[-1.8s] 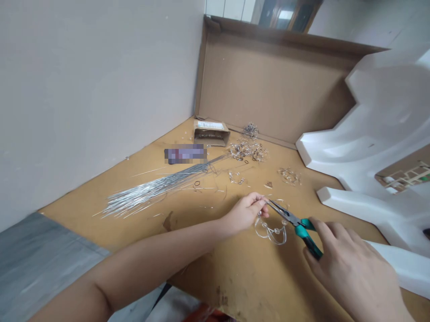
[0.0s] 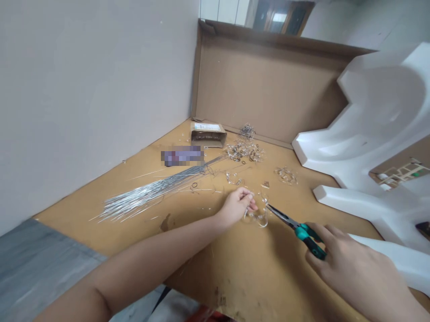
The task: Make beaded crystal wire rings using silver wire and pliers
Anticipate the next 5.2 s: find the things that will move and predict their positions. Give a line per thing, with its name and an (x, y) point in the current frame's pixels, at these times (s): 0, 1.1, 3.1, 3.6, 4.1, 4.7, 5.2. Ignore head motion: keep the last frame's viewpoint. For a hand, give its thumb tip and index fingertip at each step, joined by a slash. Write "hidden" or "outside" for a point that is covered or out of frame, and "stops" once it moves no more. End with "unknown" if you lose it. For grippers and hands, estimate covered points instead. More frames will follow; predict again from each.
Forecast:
teal-handled needle-nose pliers: (300, 230) (349, 215) stops
beaded crystal wire ring: (257, 213) (278, 206) (272, 203) (274, 209) (275, 206) (272, 208) (271, 206)
left hand: (255, 196)/(254, 198) (274, 192)/(280, 197) (277, 224)/(270, 187) unknown
right hand: (311, 244)/(309, 236) (291, 202)/(267, 197) (267, 217)/(292, 184) (261, 213)/(294, 185) (271, 213)/(278, 191) (265, 210)/(281, 190) (264, 212)/(282, 187)

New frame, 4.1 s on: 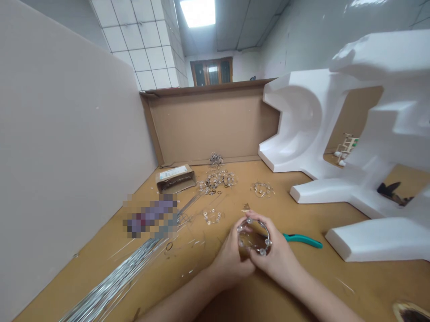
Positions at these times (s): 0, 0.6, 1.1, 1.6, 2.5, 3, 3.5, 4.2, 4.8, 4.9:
beaded crystal wire ring: (254, 237) (252, 241) (249, 241) (252, 242) (258, 263) (255, 254) (262, 236) (250, 225) (244, 222) (244, 222)
right hand: (254, 247)/(250, 218) (248, 245)/(255, 214) (247, 249)/(252, 212) (265, 227)/(248, 219) (261, 235)/(252, 242) (261, 234)/(248, 228) (271, 226)/(262, 218) (270, 222)/(261, 212) (255, 234)/(252, 234) (253, 234)/(253, 235)

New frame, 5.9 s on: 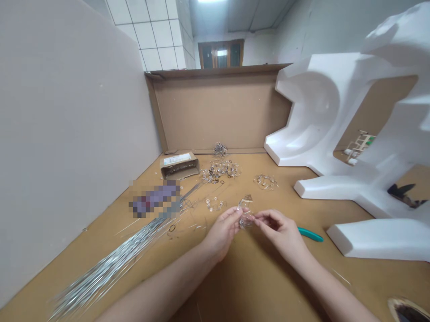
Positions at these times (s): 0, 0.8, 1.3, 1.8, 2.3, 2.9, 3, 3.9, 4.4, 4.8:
beaded crystal wire ring: (245, 216) (250, 212) (252, 211) (249, 217) (251, 210) (248, 209) (247, 212) (257, 218) (256, 236) (256, 239)
left hand: (243, 209)/(249, 211) (251, 223)/(257, 225) (251, 221)/(256, 218) (248, 216)/(253, 212) (253, 223)/(256, 213) (256, 229)/(254, 205) (258, 234)/(253, 205) (252, 221)/(258, 216) (244, 210)/(255, 222) (246, 212)/(251, 224)
right hand: (255, 221)/(255, 220) (257, 220)/(256, 220) (258, 219)/(255, 221) (259, 221)/(256, 223) (256, 224)/(255, 228) (260, 220)/(260, 225) (259, 220)/(259, 227) (264, 213)/(266, 222) (261, 218)/(257, 223) (258, 220)/(258, 228)

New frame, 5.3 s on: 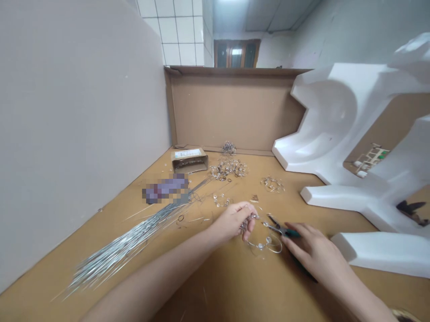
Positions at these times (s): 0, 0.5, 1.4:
teal-handled needle-nose pliers: (290, 234) (289, 240) (325, 249)
beaded crystal wire ring: (262, 234) (267, 256) (266, 246)
left hand: (255, 207)/(256, 217) (266, 219)/(266, 233) (261, 213)/(260, 226)
right hand: (284, 239)/(283, 227) (301, 256)/(291, 234) (331, 264)/(319, 241)

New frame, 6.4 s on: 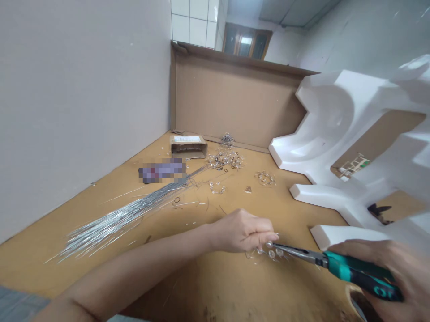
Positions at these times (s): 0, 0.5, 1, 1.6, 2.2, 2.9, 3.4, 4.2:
teal-handled needle-nose pliers: hidden hidden (323, 234) (274, 227) (297, 217) stops
beaded crystal wire ring: (266, 250) (266, 244) (266, 236) (259, 229) (246, 208) (253, 206) (252, 201) (260, 205)
left hand: (274, 238)/(265, 248) (269, 218)/(263, 231) (264, 206)/(260, 221) (255, 202)/(257, 212) (252, 196)/(250, 198) (256, 217)/(246, 186) (256, 216)/(250, 189) (248, 189)/(254, 202)

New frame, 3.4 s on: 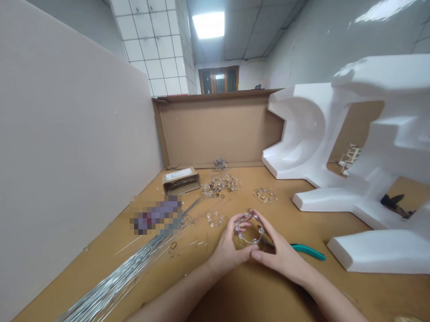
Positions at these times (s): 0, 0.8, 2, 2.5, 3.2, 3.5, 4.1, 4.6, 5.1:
beaded crystal wire ring: (249, 230) (259, 232) (253, 244) (257, 236) (249, 236) (248, 233) (250, 239) (247, 235) (250, 227)
left hand: (257, 247)/(245, 215) (240, 217)/(252, 230) (242, 223)/(246, 234) (272, 274)/(252, 216) (265, 252)/(253, 227) (260, 248)/(249, 225) (265, 256)/(253, 228) (259, 248)/(255, 233) (248, 231)/(251, 223)
right hand: (258, 250)/(255, 211) (255, 244)/(256, 213) (244, 252)/(249, 223) (249, 247)/(259, 211) (253, 256)/(256, 212) unknown

